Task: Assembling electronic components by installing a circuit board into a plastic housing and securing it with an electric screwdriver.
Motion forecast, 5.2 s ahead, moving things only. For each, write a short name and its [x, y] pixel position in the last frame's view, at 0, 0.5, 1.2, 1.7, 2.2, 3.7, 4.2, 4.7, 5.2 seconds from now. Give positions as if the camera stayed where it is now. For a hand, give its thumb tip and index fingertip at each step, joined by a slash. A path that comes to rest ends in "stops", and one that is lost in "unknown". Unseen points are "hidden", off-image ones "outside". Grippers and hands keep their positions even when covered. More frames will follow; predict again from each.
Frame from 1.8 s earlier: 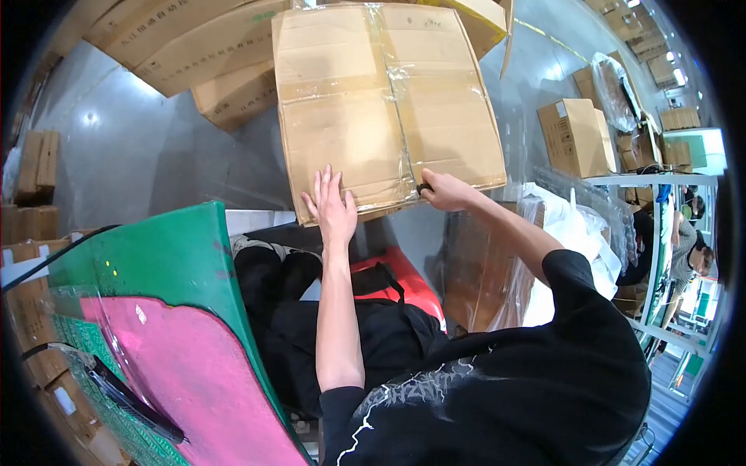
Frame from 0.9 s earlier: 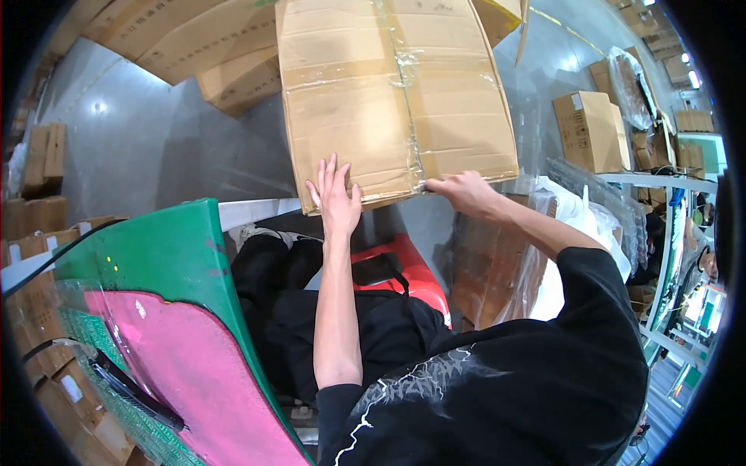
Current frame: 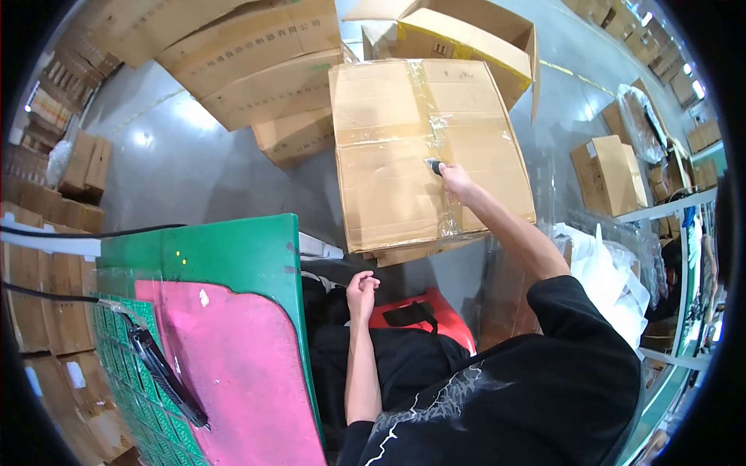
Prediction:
large taped cardboard box: [431, 151] [427, 147] [419, 152] [405, 156] [387, 146] [429, 176] [425, 169] [432, 167] [430, 189]
small black-handled cutter: [435, 167] [426, 167] [334, 100] [270, 125] [211, 134] [477, 266] [427, 278] [463, 223] [450, 226]
left hand: [369, 274]/[372, 270] [366, 279]/[369, 276] [378, 273]/[376, 264] [375, 243]/[343, 239] [398, 290]/[365, 271] [423, 327]/[403, 303] [384, 292]/[388, 287] [380, 223]/[368, 231] [363, 249]/[346, 252]
right hand: [436, 163]/[435, 175] [427, 165]/[434, 174] [336, 103]/[335, 108] [275, 132]/[274, 122] [219, 141]/[226, 130] [474, 267]/[476, 260] [435, 282]/[433, 269] [463, 234]/[469, 226] [457, 228]/[459, 230]

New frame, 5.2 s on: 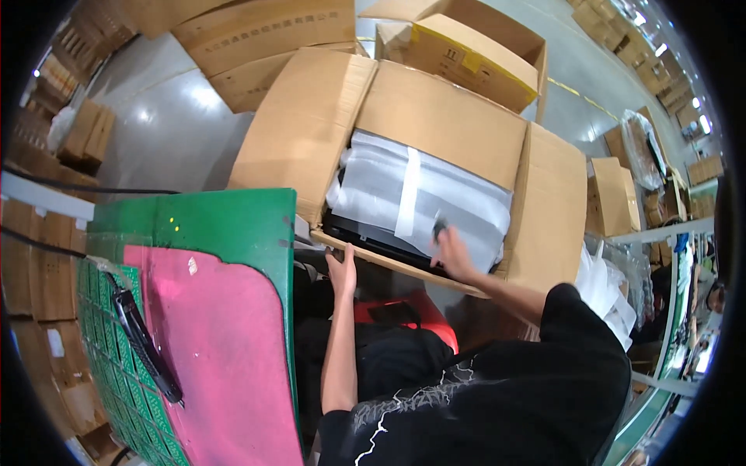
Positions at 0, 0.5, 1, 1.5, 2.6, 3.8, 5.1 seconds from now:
large taped cardboard box: [422, 192] [432, 186] [425, 207] stops
small black-handled cutter: [439, 228] [529, 165] [452, 170] [343, 447] outside stops
glossy black plastic housing: [390, 245] [390, 245] [390, 245] [395, 262] outside [244, 407] [250, 395]
green circuit board: [159, 414] [159, 414] [159, 414] [159, 414] [159, 414] [161, 407] [240, 464]
left hand: [351, 245]/[334, 247] [364, 280]/[362, 276] [377, 267]/[375, 250] [351, 446]/[332, 424] outside [220, 446]/[212, 442] outside/[219, 462]
right hand: [445, 230]/[448, 233] [521, 153]/[509, 149] [461, 184]/[458, 190] [405, 250]/[393, 230] outside [148, 396]/[141, 392] [234, 426]/[224, 424]

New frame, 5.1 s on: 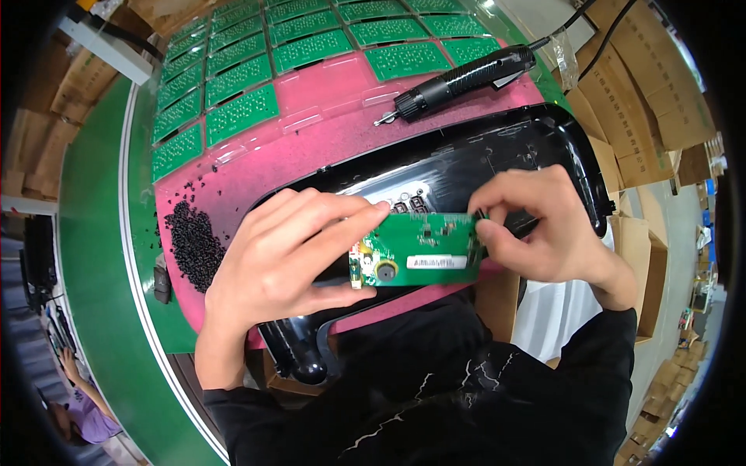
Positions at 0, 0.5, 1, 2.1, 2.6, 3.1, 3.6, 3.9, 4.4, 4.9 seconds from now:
green circuit board: [416, 249] [404, 246] [391, 218] [390, 216] [391, 214] [391, 221] stops
black electric screwdriver: [464, 82] [464, 82] [464, 82] [464, 82] [464, 82] [464, 82] [459, 71] [414, 43] [571, 89] [551, 163]
pinch of small black screws: hidden hidden hidden hidden hidden hidden [192, 235] [186, 223] [385, 194] [378, 207]
left hand: [362, 286]/[377, 208] [355, 282]/[362, 215] [351, 266]/[338, 204] [354, 269]/[338, 208] [356, 267]/[340, 204] [198, 251]/[195, 229] [191, 241]/[190, 233] [185, 227]/[183, 220] [355, 193]/[369, 179] [366, 215]/[376, 173]
right hand: [484, 227]/[480, 211] [469, 271]/[458, 208] [451, 227]/[439, 177] [452, 227]/[438, 177] [456, 227]/[438, 172] [540, 70]/[534, 49] [484, 20]/outside outside [648, 45]/outside [709, 188]/[635, 103]

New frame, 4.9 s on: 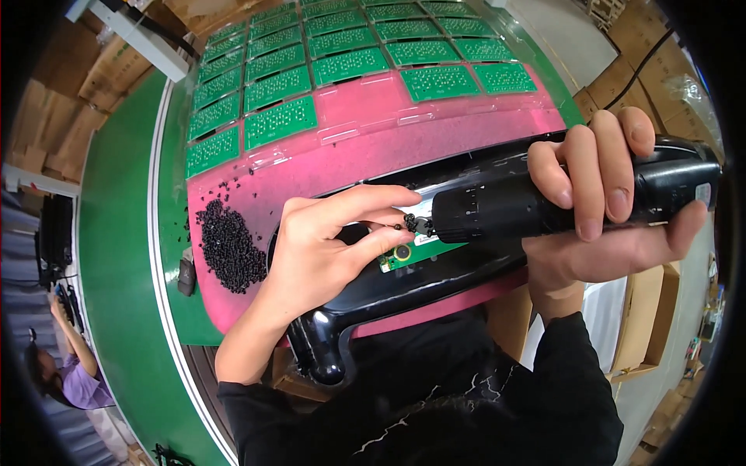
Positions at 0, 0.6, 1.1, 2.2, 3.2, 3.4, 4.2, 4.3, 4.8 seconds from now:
black electric screwdriver: [565, 196] [562, 213] [562, 146] [491, 155] [528, 234] [509, 211] [415, 176] [409, 181] [490, 258]
pinch of small black screws: [410, 223] [397, 233] hidden hidden [408, 242] hidden hidden hidden [389, 244]
left hand: [398, 229]/[411, 192] [389, 232]/[396, 216] [398, 262]/[390, 247] [395, 248]/[389, 243] [399, 248]/[396, 232] [377, 222]/[370, 218] [355, 220]/[345, 210] [355, 221]/[346, 214] [390, 251]/[380, 238]
right hand: [706, 216]/[642, 141] [662, 342]/[605, 190] [624, 156]/[512, 116] [572, 74]/[495, 81] [700, 278]/[632, 192] [670, 244]/[560, 156] [383, 238]/[364, 163] [387, 236]/[365, 161] [687, 313]/[612, 192]

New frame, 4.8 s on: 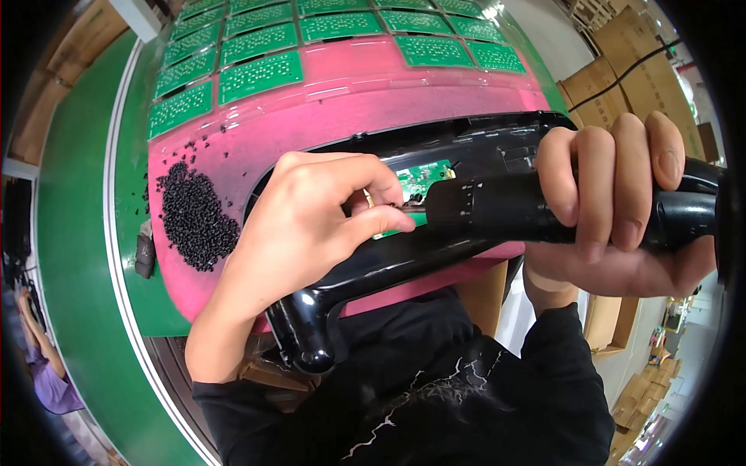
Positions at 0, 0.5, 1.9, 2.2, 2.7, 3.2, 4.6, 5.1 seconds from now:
glossy black plastic housing: [425, 210] [425, 210] [425, 210] [425, 210] [425, 210] [425, 210] hidden [73, 292]
green circuit board: [414, 195] [414, 195] [414, 195] [414, 195] [414, 195] [414, 195] hidden [70, 298]
black electric screwdriver: [571, 206] [604, 185] [583, 227] [579, 218] [548, 201] [536, 190] [472, 77] [472, 77]
pinch of small black screws: [396, 207] hidden [421, 200] hidden hidden hidden hidden hidden
left hand: [395, 216]/[387, 199] [400, 196]/[386, 194] [403, 208]/[401, 192] [399, 196]/[401, 184] [392, 174]/[393, 164] [378, 149]/[375, 136] [44, 352]/[44, 343] [76, 299]/[63, 292]
right hand: [712, 264]/[661, 158] [668, 233]/[591, 146] [690, 313]/[682, 215] [681, 323]/[657, 217] [600, 295]/[488, 183] [532, 359]/[424, 192] [531, 267]/[546, 265] [520, 293]/[518, 304]

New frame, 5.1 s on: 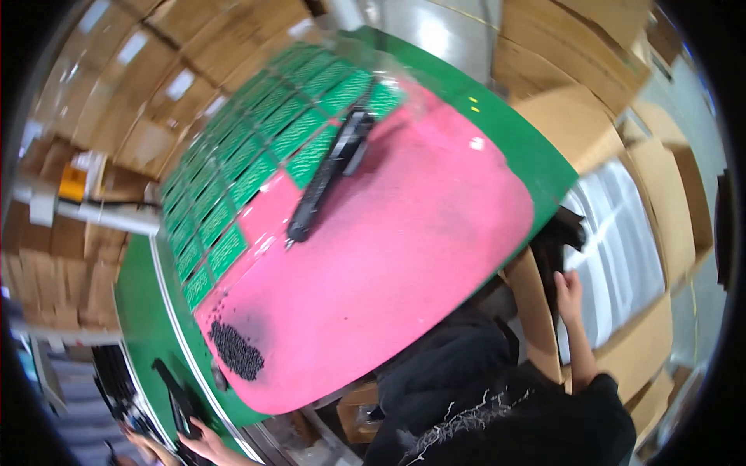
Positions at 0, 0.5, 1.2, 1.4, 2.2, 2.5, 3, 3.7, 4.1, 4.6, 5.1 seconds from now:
glossy black plastic housing: [184, 417] [192, 436] stops
glossy black plastic housing: [556, 262] [538, 188] [378, 277] [378, 278] [370, 274] stops
green circuit board: [183, 422] [193, 439] stops
green circuit board: [253, 181] [253, 181] [248, 182] [227, 182] [322, 295] [346, 319] [342, 292] stops
left hand: [188, 422]/[176, 419] [256, 341]/[242, 311] [282, 290]/[275, 288] [278, 292]/[271, 288] [320, 328]/[278, 280] [335, 348]/[311, 299] [335, 333]/[308, 292] [338, 334]/[309, 288] [338, 335]/[309, 287] [337, 333]/[311, 286] [349, 333]/[309, 279]
right hand: [560, 273]/[565, 284] [561, 242]/[563, 235] [274, 200]/[266, 176] [256, 188]/[240, 174] [366, 252]/[371, 245] [409, 297]/[385, 268] [401, 285]/[371, 249] [399, 279]/[368, 249] [402, 277]/[369, 247] [406, 277]/[368, 244] [357, 115]/[356, 85]

